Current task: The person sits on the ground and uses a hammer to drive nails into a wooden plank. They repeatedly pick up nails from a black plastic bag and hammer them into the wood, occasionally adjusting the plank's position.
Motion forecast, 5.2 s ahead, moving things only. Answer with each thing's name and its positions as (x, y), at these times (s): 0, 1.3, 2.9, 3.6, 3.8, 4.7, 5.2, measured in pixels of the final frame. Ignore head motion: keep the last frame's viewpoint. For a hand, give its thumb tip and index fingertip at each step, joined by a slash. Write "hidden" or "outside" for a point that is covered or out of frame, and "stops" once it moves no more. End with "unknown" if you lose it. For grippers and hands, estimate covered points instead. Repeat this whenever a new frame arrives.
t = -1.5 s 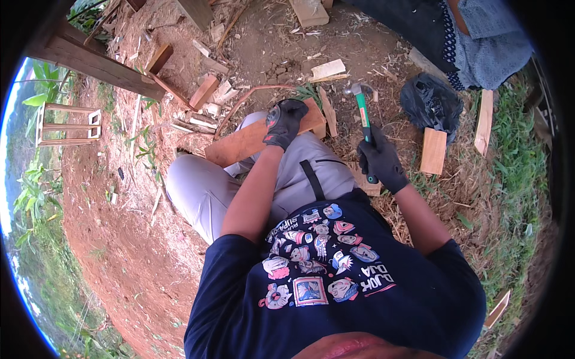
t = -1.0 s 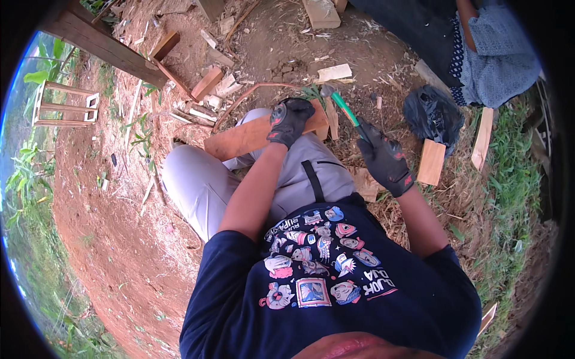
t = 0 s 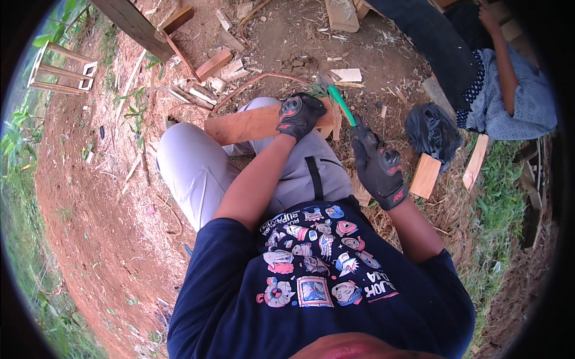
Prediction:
green-handled claw hammer: (347, 113) (344, 117) (349, 102) (352, 104) (335, 133) (338, 128) (370, 115)
left hand: (323, 111)/(319, 107) (305, 133)/(297, 95) (307, 138)/(298, 102) (305, 134)/(296, 98) stops
right hand: (357, 145)/(356, 122) (359, 143)/(358, 123) (364, 139)/(367, 111) (364, 140)/(366, 116) (358, 152)/(361, 132) (358, 144)/(360, 129) (374, 144)/(380, 125)

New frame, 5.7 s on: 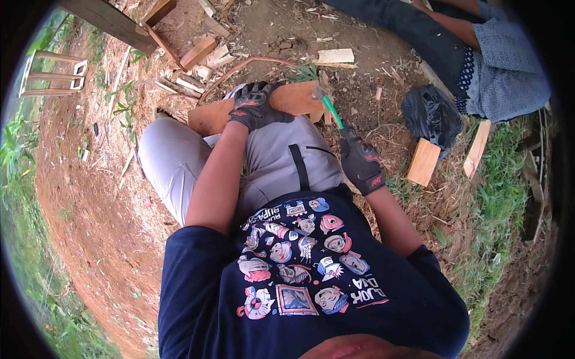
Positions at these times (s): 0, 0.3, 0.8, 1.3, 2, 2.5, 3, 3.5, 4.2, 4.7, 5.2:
green-handled claw hammer: (336, 118) (354, 100) (332, 118) (361, 151) (362, 153) (362, 153) (362, 153) (362, 153) (362, 153) (364, 149) (365, 145)
long reddish wooden plank: (256, 107) (258, 107) (252, 107) (271, 107) (269, 101) (264, 102) (267, 105) (243, 108) (243, 108) (243, 108) (250, 108)
left hand: (288, 119)/(278, 84) (291, 118)/(280, 83) (289, 119)/(277, 83) (285, 120)/(272, 82) (281, 119)/(269, 82) (283, 115)/(269, 82) (278, 91)/(268, 79) (338, 86)/(342, 72) (319, 88)/(326, 82) (310, 84)/(317, 79) (308, 88)/(306, 85)
right hand: (351, 137)/(350, 123) (349, 129)/(353, 108) (350, 138)/(349, 120) (369, 164)/(370, 163) (433, 112)/(434, 111) (445, 110)/(445, 111) (442, 112)/(445, 111) (356, 85)/(356, 82) (334, 94)/(333, 91) (334, 93)/(334, 90) (370, 154)/(369, 148)

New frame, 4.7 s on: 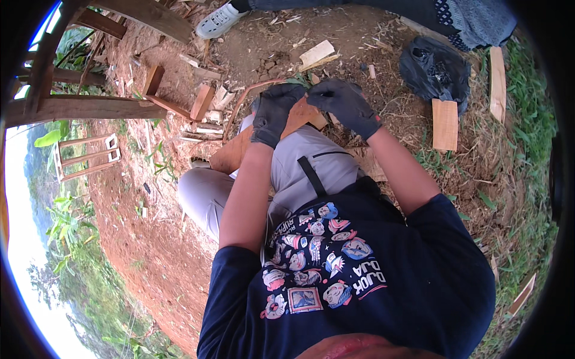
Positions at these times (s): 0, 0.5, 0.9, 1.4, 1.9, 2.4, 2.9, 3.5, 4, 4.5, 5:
green-handled claw hammer: (380, 134) (381, 129) (379, 129) (382, 129) (383, 127) (382, 128) (376, 132) (334, 100) (323, 93) (323, 101) (326, 97)
long reddish wooden plank: (246, 144) (258, 139) stops
left hand: (295, 97)/(299, 90) (300, 99)/(298, 96) (299, 98)/(297, 96) (301, 100)/(299, 97) (298, 100)/(302, 97) (299, 101)/(302, 98) (302, 100)/(303, 96) (304, 100)/(308, 97) (307, 100)/(308, 98) (310, 101)/(309, 98) (312, 103)/(310, 100)
right hand: (315, 98)/(317, 94) (389, 135)/(387, 129) (390, 133)/(387, 128) (391, 133)/(388, 129) (393, 133)/(390, 128) (392, 132)/(391, 129) (387, 142)/(390, 140) (360, 126)/(353, 109) (352, 123)/(347, 102) (354, 129)/(347, 113) (354, 127)/(350, 112)

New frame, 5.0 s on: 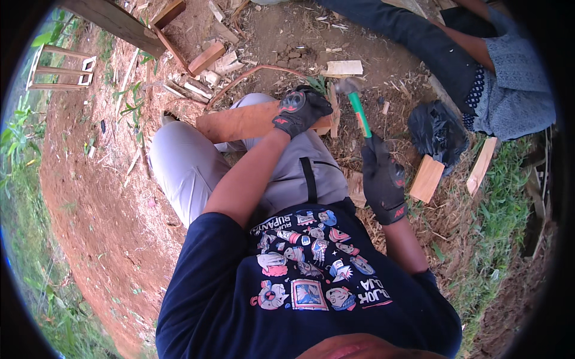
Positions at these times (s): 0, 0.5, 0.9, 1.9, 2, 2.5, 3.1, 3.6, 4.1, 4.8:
green-handled claw hammer: (361, 117) (372, 112) (366, 113) (379, 108) (401, 119) (350, 126) (423, 97) (414, 128) (341, 129) (376, 161)
left hand: (325, 110)/(324, 106) (322, 109)/(324, 107) (307, 134)/(303, 89) (306, 132)/(295, 92) (306, 132)/(291, 93) (308, 129)/(294, 92) (305, 130)/(287, 94) (307, 130)/(290, 94) (309, 130)/(292, 94) (171, 71)/(172, 66)
right hand: (368, 152)/(370, 138) (364, 151)/(367, 140) (363, 151)/(364, 137) (370, 148)/(372, 141) (371, 149)/(374, 142) (362, 154)/(365, 150) (384, 138)/(385, 131) (366, 146)/(370, 142) (353, 151)/(359, 149) (381, 176)/(384, 181)

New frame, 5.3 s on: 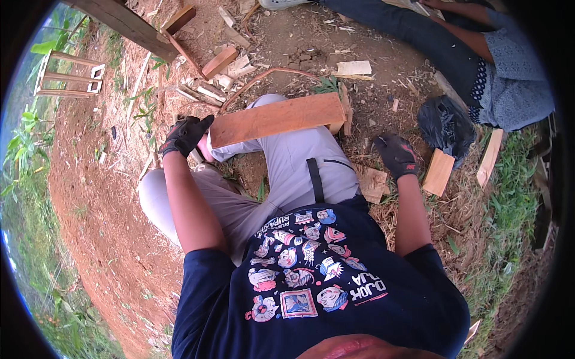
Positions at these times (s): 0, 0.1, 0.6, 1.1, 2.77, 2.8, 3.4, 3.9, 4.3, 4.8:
long reddish wooden plank: (278, 118) (278, 119) (274, 119) (279, 101) (289, 103) (289, 103) (289, 101) (299, 99) stops
left hand: (207, 120)/(197, 124) (217, 118)/(204, 125) (226, 117)/(211, 125) (223, 102)/(214, 120) (222, 91)/(212, 100) (221, 91)/(212, 100) (224, 88)/(213, 99) (229, 86)/(217, 95) (233, 87)/(223, 98) (235, 85)/(227, 98)
right hand: (375, 139)/(384, 141) (364, 136)/(372, 135) (330, 125)/(335, 108) (326, 116)/(336, 108) (446, 119)/(447, 111) (446, 120)/(448, 113) (460, 121)/(461, 118) (483, 109)/(485, 104) unknown

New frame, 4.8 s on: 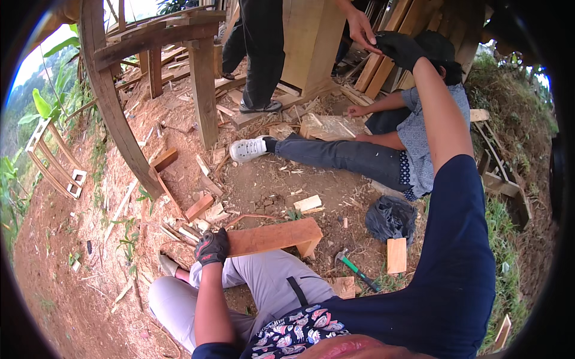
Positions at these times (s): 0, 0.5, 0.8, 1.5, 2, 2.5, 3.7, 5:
long reddish wooden plank: (272, 237) (276, 236) (284, 235) (269, 235) (268, 239) (264, 237) (265, 239) (272, 230)
left hand: (224, 228)/(216, 238) (226, 227)/(218, 236) (230, 226)/(223, 233) (220, 226)/(209, 236) (221, 230)/(207, 237) (215, 227)/(203, 236) (211, 219)/(206, 225) (258, 225)/(246, 223)
right hand: (384, 46)/(378, 40) (376, 35)/(374, 34) (383, 29)/(379, 26) (415, 110)/(408, 102) (413, 212)/(414, 208) (355, 266)/(359, 264) (309, 246)/(308, 225) (401, 247)/(399, 248)

